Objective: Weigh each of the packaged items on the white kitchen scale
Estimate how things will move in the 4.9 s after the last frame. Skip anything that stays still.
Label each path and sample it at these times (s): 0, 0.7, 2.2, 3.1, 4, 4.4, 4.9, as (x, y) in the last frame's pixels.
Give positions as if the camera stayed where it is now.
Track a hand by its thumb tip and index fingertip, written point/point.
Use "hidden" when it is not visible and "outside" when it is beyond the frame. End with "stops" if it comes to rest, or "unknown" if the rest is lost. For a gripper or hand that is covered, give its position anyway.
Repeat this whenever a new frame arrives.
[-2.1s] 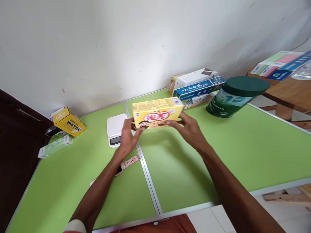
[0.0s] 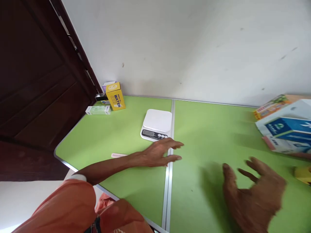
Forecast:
yellow WATER carton: (115, 96) (115, 96) (114, 113) (164, 105) stops
left hand: (181, 158)/(185, 147) (107, 101)/(94, 94) (117, 122)/(111, 108) (167, 118)/(161, 99) (154, 123)/(145, 107) stops
right hand: (223, 165)/(255, 152) (129, 146)/(125, 143) (118, 125)/(119, 115) (163, 118)/(170, 110) (184, 120)/(183, 117) (184, 120)/(178, 122) (182, 120)/(179, 123)

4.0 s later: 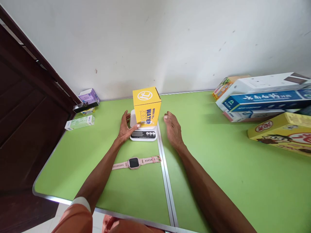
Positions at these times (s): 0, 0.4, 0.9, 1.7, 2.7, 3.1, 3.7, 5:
yellow WATER carton: (147, 107) (147, 107) (147, 107) (147, 107) (147, 107) (147, 107) (144, 106) outside
left hand: (140, 125)/(128, 110) (139, 124)/(127, 110) (140, 125)/(128, 111) (140, 124)/(132, 114) (140, 124)/(132, 115) (140, 124)/(132, 114) (145, 122)/(137, 111) outside/(297, 152)
right hand: (165, 116)/(163, 112) (165, 116)/(161, 117) (164, 116)/(162, 118) (163, 116)/(161, 120) (162, 117)/(161, 121) (162, 117)/(160, 120) (152, 112)/(149, 108) outside

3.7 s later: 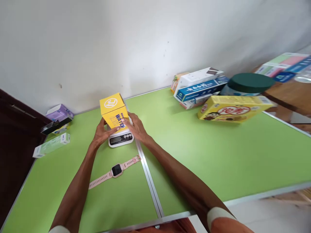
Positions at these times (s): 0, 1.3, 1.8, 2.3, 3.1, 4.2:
yellow WATER carton: (115, 113) (270, 128) hidden hidden hidden hidden
slim pale green and white box: (52, 145) (52, 145) (52, 145) (52, 145) (69, 151) (94, 133)
left hand: (120, 128)/(112, 119) (248, 151)/(224, 123) unknown
right hand: (122, 118)/(121, 114) (273, 142)/(256, 140) unknown

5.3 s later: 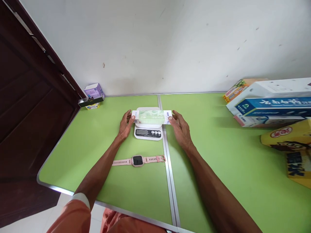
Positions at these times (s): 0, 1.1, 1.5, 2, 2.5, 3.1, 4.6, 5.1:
slim pale green and white box: (152, 117) (151, 117) (151, 117) (152, 117) (151, 117) (161, 119) outside outside
left hand: (133, 115)/(132, 110) (134, 115)/(134, 114) (135, 115)/(134, 113) (135, 115)/(135, 114) (136, 116)/(135, 114) (143, 111)/(141, 109) (310, 201)/(275, 172) (303, 204)/(287, 183)
right hand: (169, 116)/(170, 110) (170, 117)/(167, 113) (169, 116)/(165, 115) (169, 116)/(165, 115) (169, 117)/(165, 116) (182, 121)/(178, 117) outside unknown

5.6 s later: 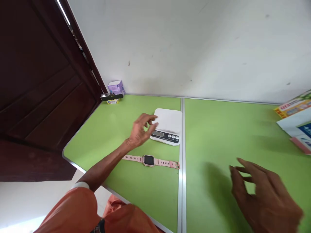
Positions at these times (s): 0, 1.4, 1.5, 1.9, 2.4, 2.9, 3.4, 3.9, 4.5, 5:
slim black and white box: (112, 97) (112, 97) (112, 97) (112, 97) (119, 97) (123, 102) (120, 122) (118, 124) (168, 117) (173, 116)
purple and white pack: (116, 88) (116, 88) (116, 88) (116, 88) (118, 89) (119, 93) (114, 109) stops
small yellow soap box: (113, 102) (113, 102) (113, 102) (113, 102) (113, 102) (116, 107) (112, 126) stops
left hand: (157, 123)/(158, 118) (121, 91)/(112, 86) (121, 91)/(112, 86) (110, 87)/(108, 92) (115, 89)/(113, 89) (120, 94)/(116, 94) (114, 112)/(110, 109) (110, 125)/(108, 118) (155, 117)/(151, 108) (160, 118)/(155, 110)

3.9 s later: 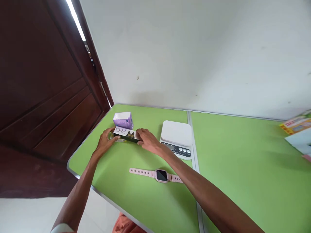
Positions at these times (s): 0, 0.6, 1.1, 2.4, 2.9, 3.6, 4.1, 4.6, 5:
slim black and white box: (126, 135) (179, 130) (183, 129) (184, 130) (182, 129) (174, 125) (216, 128) outside outside
left hand: (118, 136)/(116, 128) (165, 130)/(160, 120) (169, 130)/(163, 122) (159, 123)/(156, 120) (165, 126)/(158, 118) (173, 129)/(169, 120) (240, 140)/(224, 126) outside outside
right hand: (139, 142)/(136, 139) (188, 139)/(188, 130) (198, 136)/(203, 126) (217, 137)/(209, 139) (211, 137)/(205, 133) (198, 134)/(201, 127) (309, 148)/(301, 136) outside (297, 173)/(307, 160)

